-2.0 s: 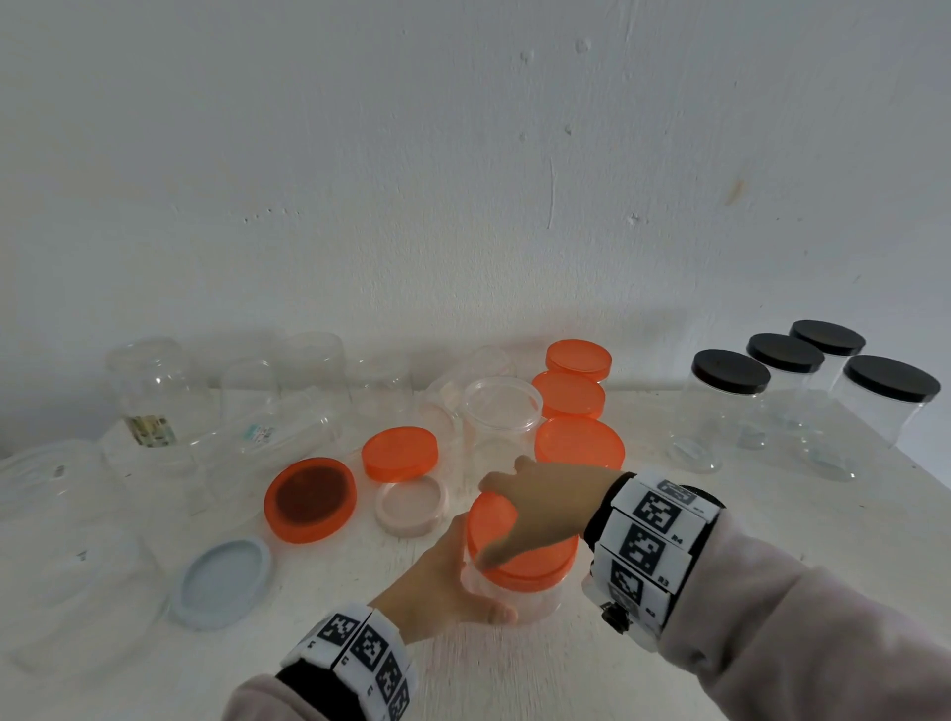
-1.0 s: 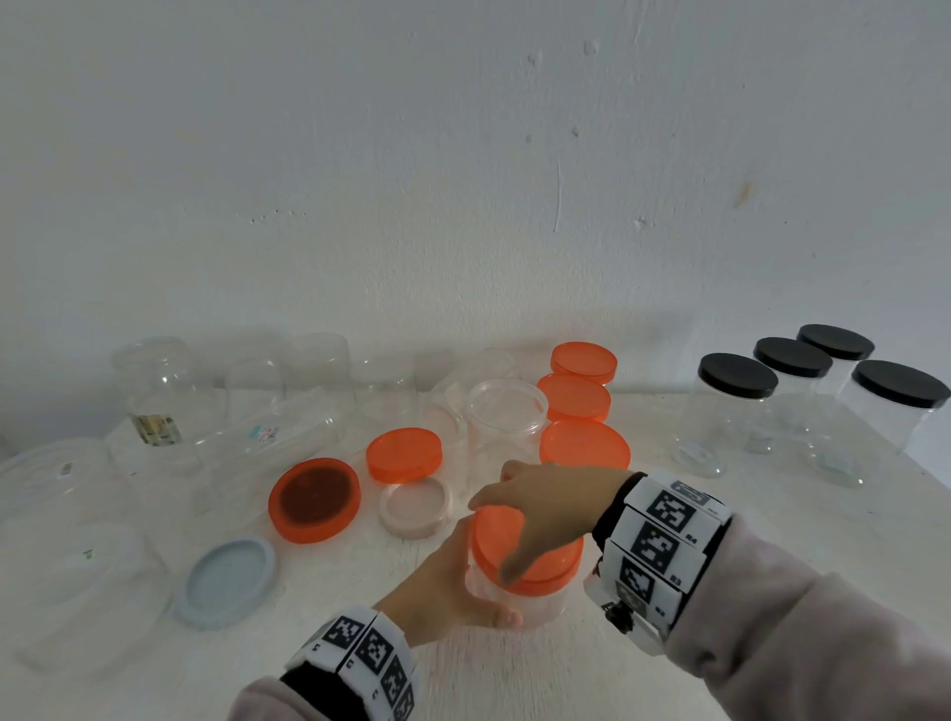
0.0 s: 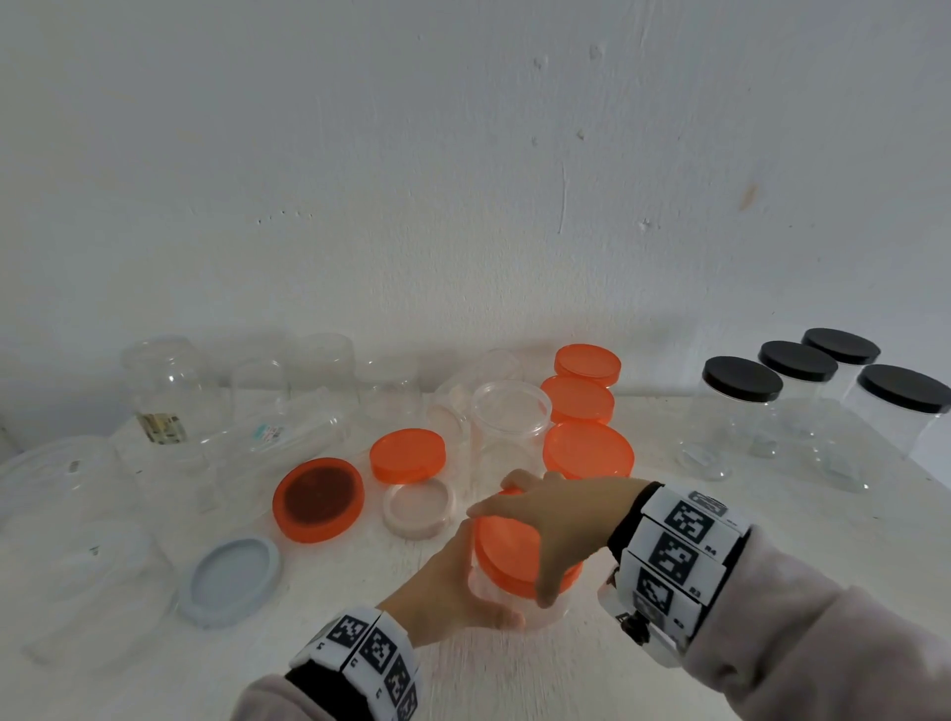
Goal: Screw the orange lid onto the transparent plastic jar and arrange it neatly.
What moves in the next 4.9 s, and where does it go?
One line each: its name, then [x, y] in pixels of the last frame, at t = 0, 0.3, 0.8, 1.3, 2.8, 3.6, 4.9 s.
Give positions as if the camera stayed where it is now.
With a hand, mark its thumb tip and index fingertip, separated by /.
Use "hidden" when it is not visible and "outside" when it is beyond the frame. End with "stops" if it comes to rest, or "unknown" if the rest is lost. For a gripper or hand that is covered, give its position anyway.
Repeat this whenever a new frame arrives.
large orange lid: [528, 549] [529, 547] [530, 549] [530, 550] [519, 528] [517, 507] [517, 508]
wide clear plastic jar: [523, 599] [525, 599] [526, 601] [526, 602] [519, 581] [516, 557] [518, 557]
left hand: [531, 618]/[503, 507] [531, 614]/[505, 506] [531, 616]/[507, 505] [527, 616]/[504, 507] [537, 605]/[505, 499] [464, 508]/[455, 462] [455, 521]/[442, 479]
right hand: [538, 609]/[467, 508] [483, 592]/[493, 492] [487, 581]/[476, 495] [508, 594]/[473, 499] [492, 572]/[483, 478] [484, 545]/[490, 459] [481, 544]/[488, 462]

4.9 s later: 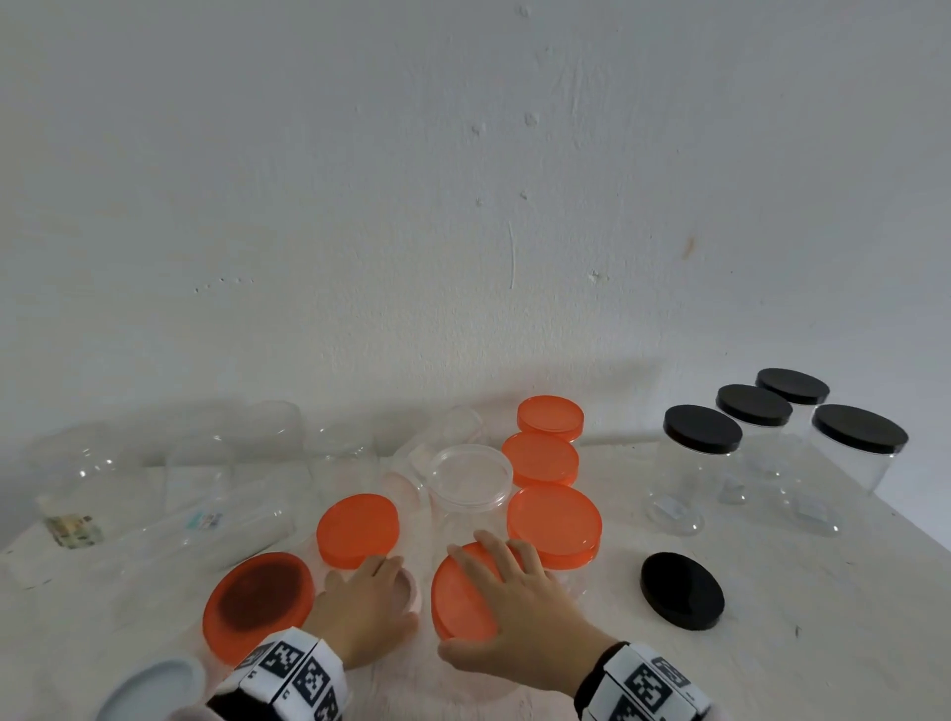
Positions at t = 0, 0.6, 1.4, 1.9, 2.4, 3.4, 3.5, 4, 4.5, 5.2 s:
pale pink lid: [383, 589] [331, 618] [319, 609] [321, 610] [323, 611] [321, 587] [328, 578] [352, 564] [361, 580] [265, 550]
tall clear labelled jar: [441, 440] [441, 440] [441, 440] [442, 438] [442, 435] [422, 418] [427, 435] [488, 478] [513, 516] [384, 579]
left hand: [415, 610]/[400, 560] [372, 632]/[351, 559] [381, 691]/[353, 588] unknown
right hand: [439, 648]/[446, 543] [424, 627]/[413, 535] [381, 469]/[386, 450] unknown

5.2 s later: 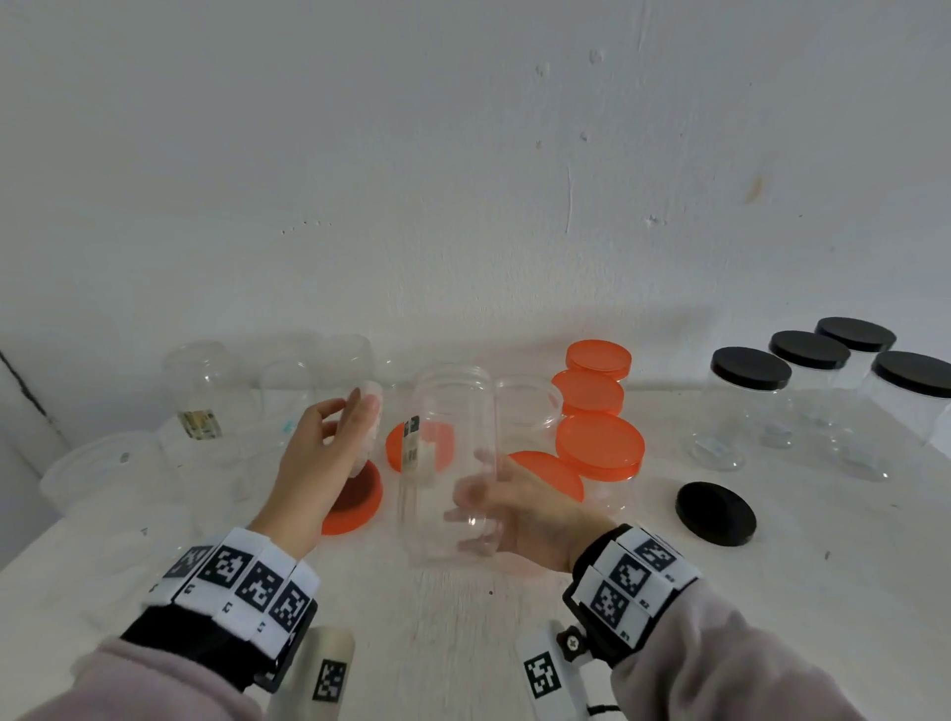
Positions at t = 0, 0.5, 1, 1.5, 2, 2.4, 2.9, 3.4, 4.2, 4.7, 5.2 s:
pale pink lid: [361, 425] [352, 406] [383, 397] [431, 447] [435, 456] [422, 461] [421, 464] stops
tall clear labelled jar: [450, 465] [410, 488] [417, 488] [438, 507] [440, 513] [425, 518] [424, 529] stops
left hand: [368, 390]/[354, 394] [373, 378]/[353, 365] [404, 384]/[382, 361] [466, 470]/[428, 396] [475, 484]/[430, 391] [451, 541]/[411, 434] [447, 529]/[413, 437] stops
right hand: [453, 503]/[461, 455] [408, 552]/[431, 450] [405, 547]/[436, 444] [412, 554]/[443, 440] [415, 558]/[446, 441] [424, 500]/[419, 398] [412, 508]/[372, 440] [418, 510]/[371, 447] [381, 499]/[398, 432] [409, 518]/[383, 432] [406, 516]/[379, 434]

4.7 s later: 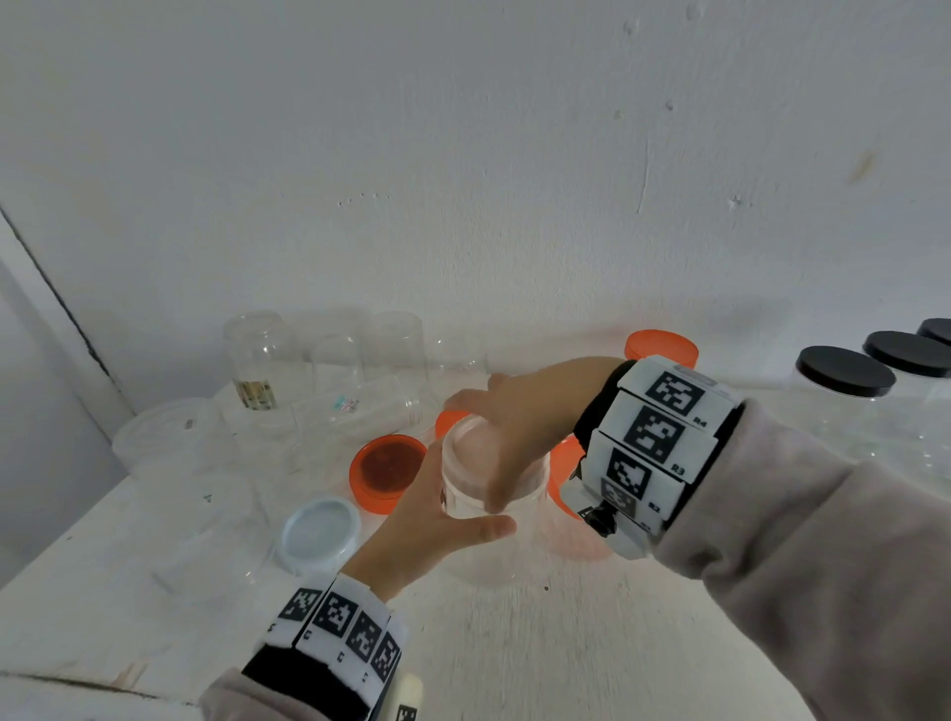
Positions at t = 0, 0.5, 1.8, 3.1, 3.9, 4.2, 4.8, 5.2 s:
pale pink lid: [493, 458] [494, 459] [484, 452] [521, 302] [530, 296] stops
tall clear labelled jar: [492, 523] [493, 524] [487, 519] [524, 345] stops
medium orange lid: [389, 473] [389, 473] [389, 473] [384, 449] [382, 445] [387, 445] [389, 433] [344, 427]
short clear plastic jar: [456, 366] [456, 366] [456, 366] [456, 366] [456, 366] [462, 366] [464, 354] [438, 406]
left hand: [520, 526]/[480, 427] [515, 525]/[476, 425] [497, 547]/[477, 455] [426, 487]/[395, 432] [430, 487]/[384, 428] [434, 488]/[385, 429] [425, 470]/[378, 415] [361, 421]/[316, 405]
right hand: [478, 510]/[446, 417] [475, 508]/[443, 419] [443, 479]/[458, 417] [493, 325]/[522, 296] [427, 375]/[454, 334] [438, 383]/[467, 334] [432, 352]/[480, 305] [428, 387]/[476, 374]

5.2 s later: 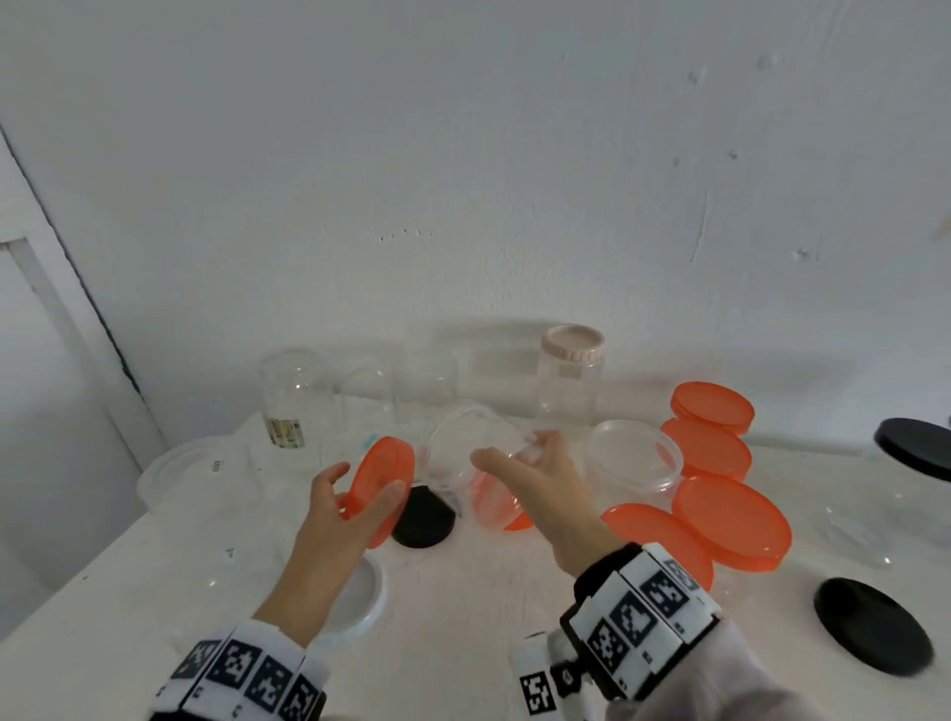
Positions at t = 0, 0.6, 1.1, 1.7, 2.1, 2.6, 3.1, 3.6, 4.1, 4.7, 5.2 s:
medium orange lid: [380, 491] [416, 505] [485, 547] [526, 595] [509, 605] stops
short clear plastic jar: [475, 462] [461, 560] [488, 593] [506, 630] [491, 638] [498, 647] stops
left hand: [397, 479]/[348, 454] [443, 504]/[386, 455] [510, 578]/[459, 488] [557, 656]/[493, 505] [516, 679]/[465, 518] [518, 684]/[483, 549] [515, 678]/[479, 546] [517, 680]/[480, 542] [521, 681]/[479, 535] [519, 680]/[483, 547] [517, 683]/[489, 555]
right hand: [473, 451]/[519, 431] [461, 618]/[497, 530] [488, 671]/[511, 529] [523, 691]/[538, 545] [525, 668]/[472, 532] [472, 663]/[489, 540] [478, 665]/[453, 546] [478, 659]/[440, 560] [497, 662]/[445, 562] [474, 657]/[463, 544] [461, 633]/[480, 532]

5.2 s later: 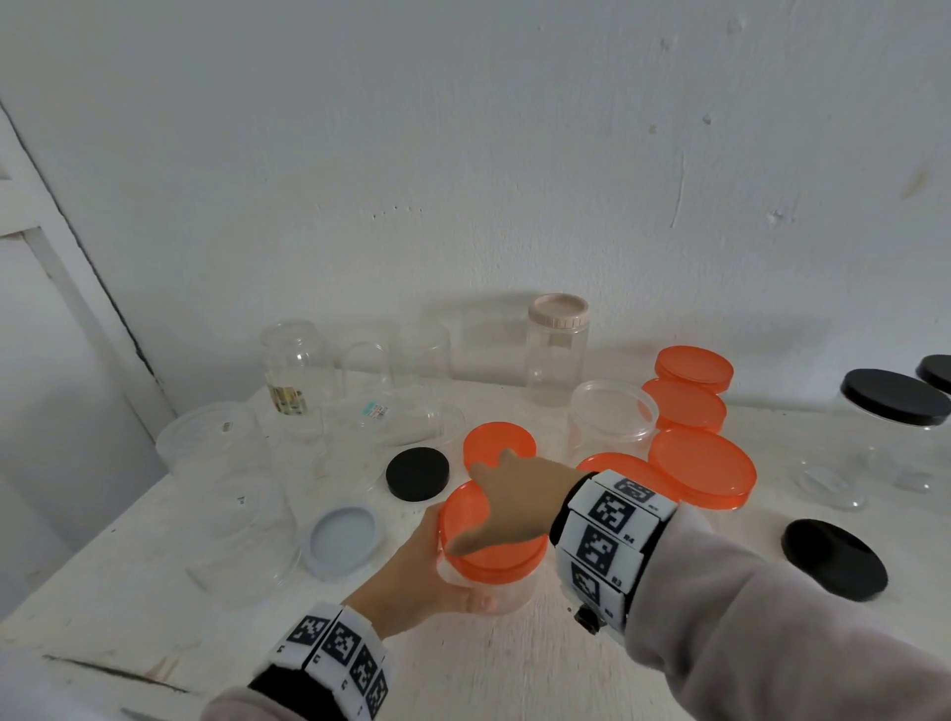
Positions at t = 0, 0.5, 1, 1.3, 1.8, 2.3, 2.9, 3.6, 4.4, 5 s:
medium orange lid: [493, 532] [492, 533] [493, 535] [494, 537] [493, 538] [490, 535] [490, 522] [487, 517] [496, 369] [515, 382]
short clear plastic jar: [490, 584] [489, 585] [489, 585] [490, 586] [490, 586] [489, 585] [487, 577] [486, 562] [498, 400] [514, 413]
left hand: [498, 603]/[474, 498] [498, 601]/[469, 493] [501, 600]/[468, 492] [498, 603]/[465, 492] [498, 604]/[467, 494] [501, 604]/[467, 495] [468, 574]/[458, 492] [296, 493]/[281, 467] [293, 502]/[277, 485] [293, 502]/[278, 483]
right hand: [446, 559]/[467, 479] [452, 578]/[453, 489] [446, 578]/[452, 489] [491, 590]/[444, 492] [495, 590]/[443, 491] [459, 579]/[460, 480] [447, 555]/[475, 472] [460, 568]/[474, 468] [466, 402]/[502, 347] [468, 410]/[476, 386]

